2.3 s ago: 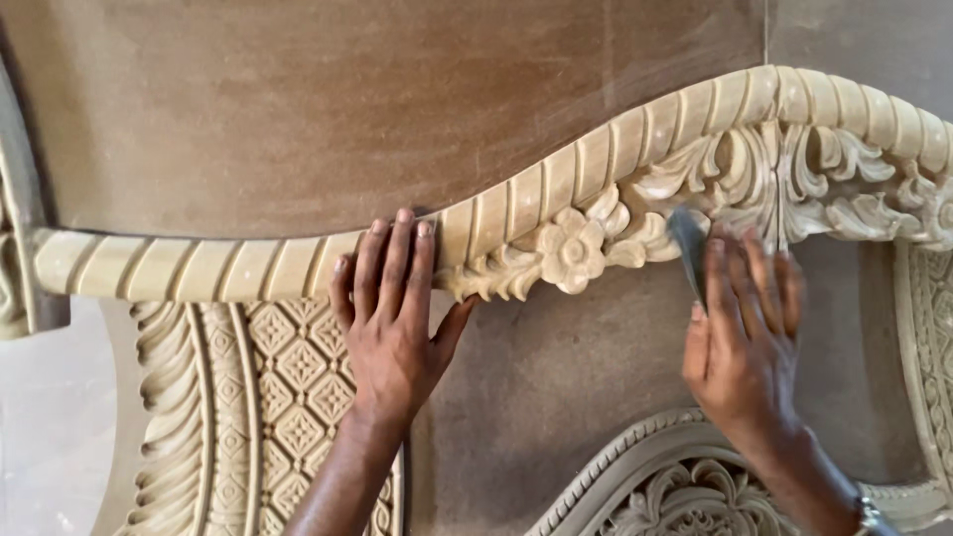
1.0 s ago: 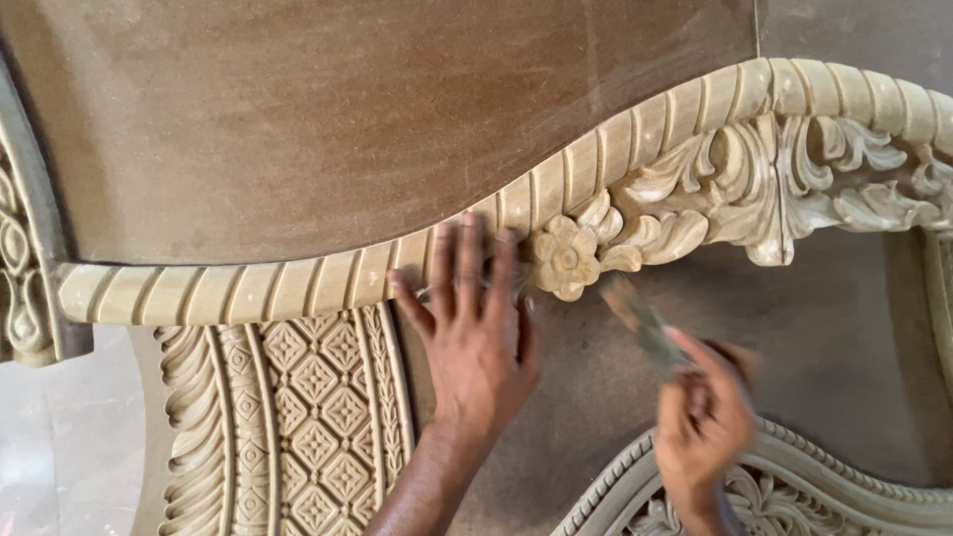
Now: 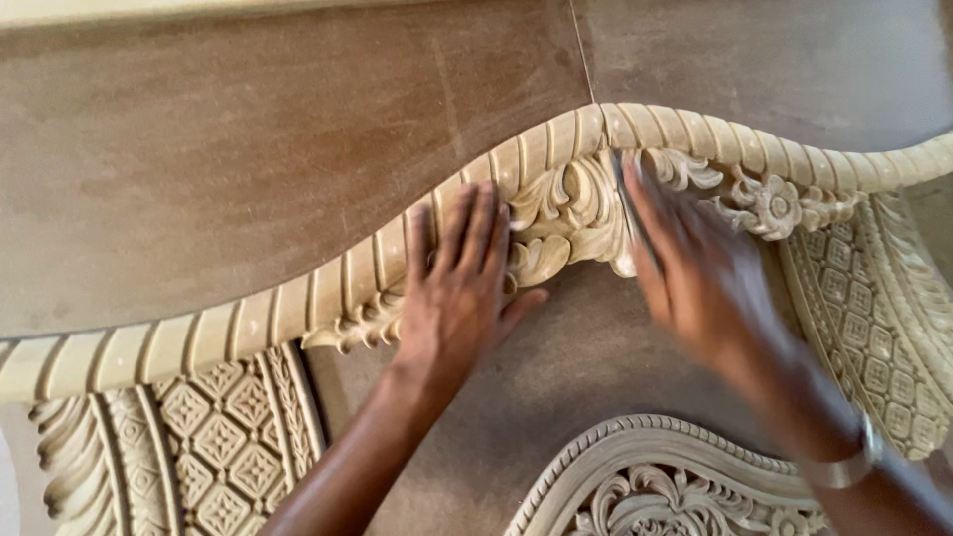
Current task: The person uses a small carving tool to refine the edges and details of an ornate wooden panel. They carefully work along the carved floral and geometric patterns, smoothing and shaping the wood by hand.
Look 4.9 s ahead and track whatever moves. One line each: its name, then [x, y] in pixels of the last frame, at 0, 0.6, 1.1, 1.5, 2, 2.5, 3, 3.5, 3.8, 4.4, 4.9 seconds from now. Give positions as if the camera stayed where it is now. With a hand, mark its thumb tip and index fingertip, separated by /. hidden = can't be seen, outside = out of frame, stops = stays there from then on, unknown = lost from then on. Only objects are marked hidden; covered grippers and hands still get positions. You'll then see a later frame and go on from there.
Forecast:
folded dark gray sandpaper: [625, 201] [616, 193] [656, 203] [719, 170] [685, 185] [704, 188] [663, 195] [682, 145] [658, 189] [660, 139] [644, 129]
left hand: [548, 290]/[502, 194] [572, 279]/[530, 181] [560, 284]/[554, 194] [615, 269]/[581, 171] [622, 258]/[601, 192] [644, 264]/[621, 169] [656, 266]/[620, 159] [654, 268]/[618, 154] [652, 268]/[618, 160] [654, 269]/[612, 156] [655, 269]/[603, 152]
right hand: [629, 245]/[627, 177] [636, 254]/[593, 211] [644, 277]/[603, 238] [727, 190]/[699, 164] [726, 203]/[714, 176] [692, 206]/[716, 197] [651, 198]/[660, 179] [654, 149]/[663, 142] [650, 187]/[655, 177] [646, 146]/[653, 133] [636, 137]/[643, 128]

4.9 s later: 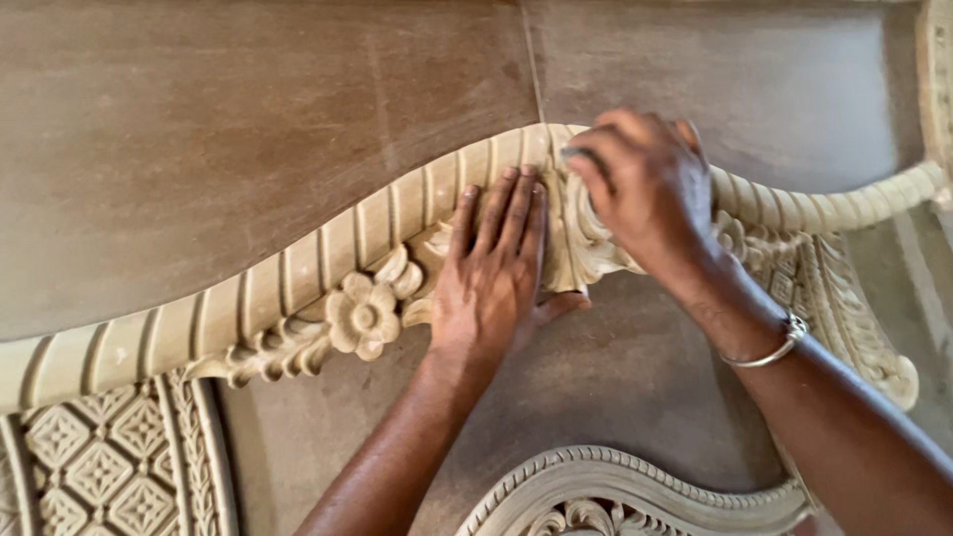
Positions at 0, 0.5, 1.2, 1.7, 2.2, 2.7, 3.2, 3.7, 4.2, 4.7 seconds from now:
folded dark gray sandpaper: [584, 156] [595, 169] [668, 134] [618, 165] [633, 185] [616, 195] [612, 156] [638, 223] [663, 237] [653, 276]
left hand: [587, 307]/[537, 179] [587, 305]/[538, 180] [584, 305]/[534, 179] [590, 304]/[543, 182] [616, 282]/[574, 176] [609, 284]/[574, 177] [605, 286]/[571, 176] [603, 287]/[573, 178] [604, 288]/[573, 184] [613, 292]/[574, 181]
right hand: [575, 165]/[583, 156] [579, 159]/[586, 155] [634, 147]/[642, 140] [594, 163]/[601, 165] [611, 197]/[599, 182] [615, 216]/[606, 209] [617, 196]/[620, 180] [621, 231]/[619, 221] [643, 247]/[643, 231] [637, 275]/[642, 267]

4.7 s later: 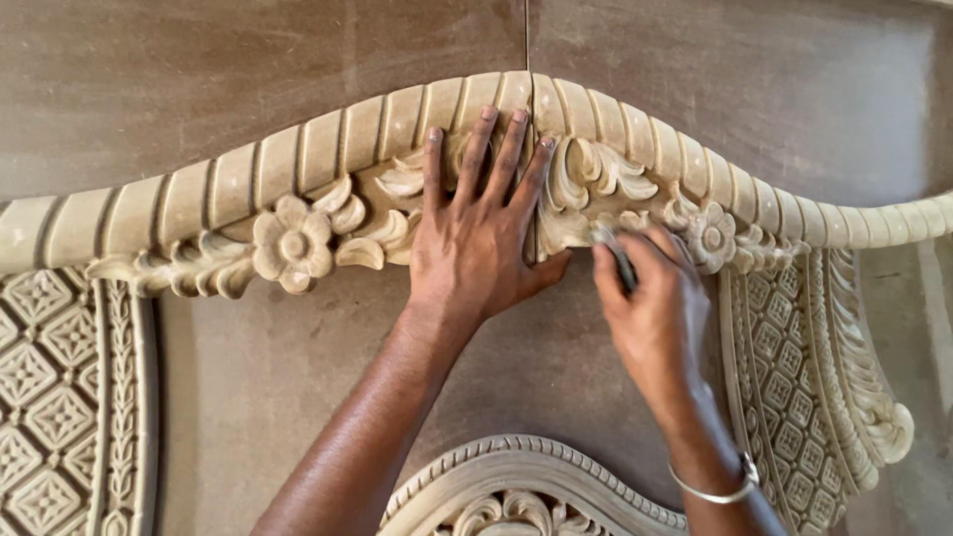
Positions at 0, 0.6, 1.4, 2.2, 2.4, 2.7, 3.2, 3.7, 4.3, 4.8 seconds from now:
folded dark gray sandpaper: [616, 256] [621, 230] [605, 222] [647, 256] [636, 259] [626, 255] [564, 223] [575, 312] [562, 240] [684, 246]
left hand: [571, 267]/[545, 138] [568, 264]/[544, 138] [560, 276]/[542, 146] [553, 285]/[569, 230] [540, 286]/[521, 194] [535, 282]/[518, 192] [540, 280]/[525, 197] [536, 281]/[526, 194] [533, 277]/[534, 181] [612, 271]/[620, 180]
right hand: [600, 252]/[607, 245] [605, 242]/[634, 218] [593, 232]/[600, 233] [613, 267]/[636, 223] [606, 251]/[607, 229] [603, 247]/[600, 235] [564, 235]/[563, 221] [553, 286]/[561, 270] [564, 243]/[576, 227] [673, 248]/[681, 232]

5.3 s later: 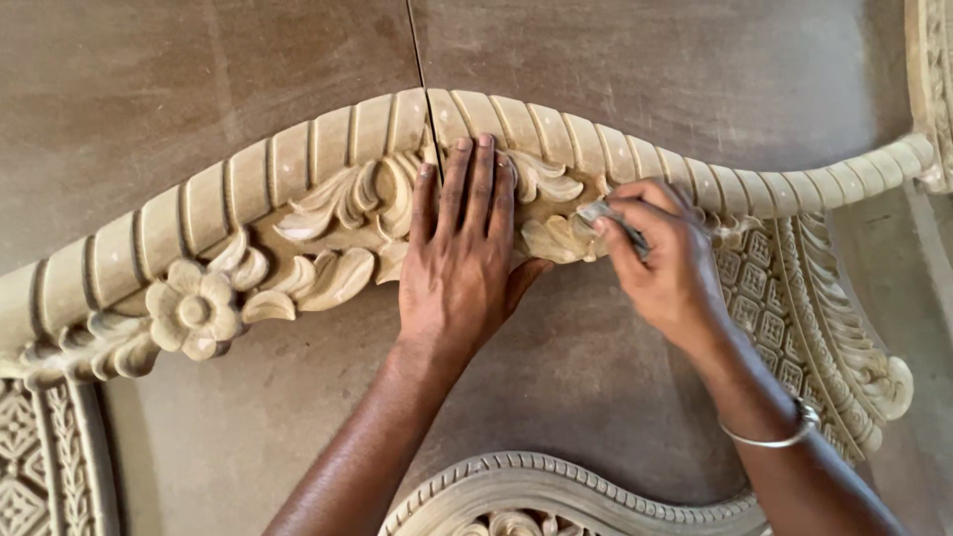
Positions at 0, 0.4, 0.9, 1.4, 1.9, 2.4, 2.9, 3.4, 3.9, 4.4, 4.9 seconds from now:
folded dark gray sandpaper: [615, 226] [607, 203] [612, 188] [621, 154] [599, 154] [582, 159] [571, 188] [562, 187] [614, 177] [583, 153] [520, 179]
left hand: [543, 266]/[503, 159] [544, 268]/[502, 155] [549, 263]/[500, 150] [544, 259]/[501, 154] [542, 258]/[541, 160] [540, 264]/[494, 152] [540, 259]/[487, 151] [536, 254]/[484, 151] [547, 258]/[482, 149] [555, 267]/[485, 153] [546, 264]/[479, 147]
right hand: [595, 220]/[597, 213] [587, 204]/[588, 203] [601, 193]/[605, 178] [601, 149]/[594, 155] [583, 180]/[578, 123] [562, 161]/[560, 159] [547, 183]/[551, 173] [555, 181]/[557, 174] [583, 177]/[587, 168] [549, 153]/[558, 153] [532, 185]/[542, 183]

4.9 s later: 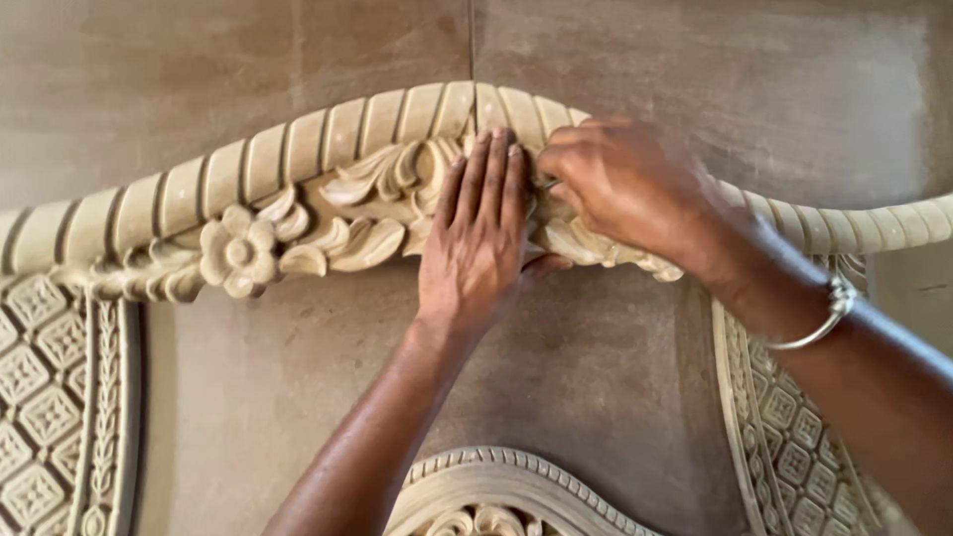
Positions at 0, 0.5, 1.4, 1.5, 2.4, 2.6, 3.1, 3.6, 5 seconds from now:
folded dark gray sandpaper: [548, 182] [583, 184] [698, 211] [695, 213] [670, 193] [674, 201] [679, 185] hidden [686, 233]
left hand: [562, 264]/[513, 144] [566, 263]/[515, 147] [605, 201]/[607, 149] [605, 170]/[576, 117] [602, 170]/[579, 115] [604, 173]/[579, 117] [605, 172]/[578, 119] [598, 178]/[578, 123] [563, 179]/[580, 132]
right hand: [558, 188]/[568, 188] [561, 205]/[561, 199] [669, 218]/[678, 205] [668, 220]/[671, 212] [661, 185]/[664, 188] [672, 203]/[671, 194] [648, 191]/[648, 190] [649, 217]/[654, 206] [687, 243]/[686, 239]

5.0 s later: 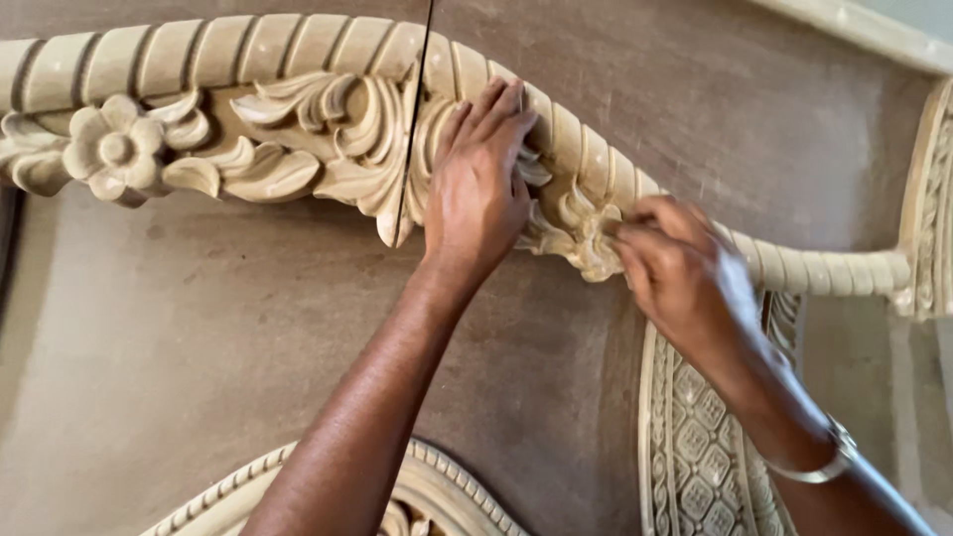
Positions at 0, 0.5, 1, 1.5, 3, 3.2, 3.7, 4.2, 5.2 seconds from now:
folded dark gray sandpaper: [615, 235] [688, 215] [684, 277] [689, 253] [710, 294] [687, 310] [699, 273] [708, 278] [705, 245]
left hand: [501, 152]/[525, 106] [552, 164]/[534, 102] [620, 224]/[588, 132] [601, 216]/[580, 134] [591, 219]/[581, 140] [597, 217]/[584, 136] [628, 205]/[608, 133] [628, 200]/[610, 130] [630, 208]/[605, 139]
right hand: [615, 245]/[615, 241] [672, 232]/[664, 213] [676, 293]/[669, 264] [694, 277]/[682, 251] [717, 304]/[690, 287] [699, 338]/[676, 313] [678, 274]/[716, 236] [692, 258]/[701, 250] [692, 227]/[696, 235]

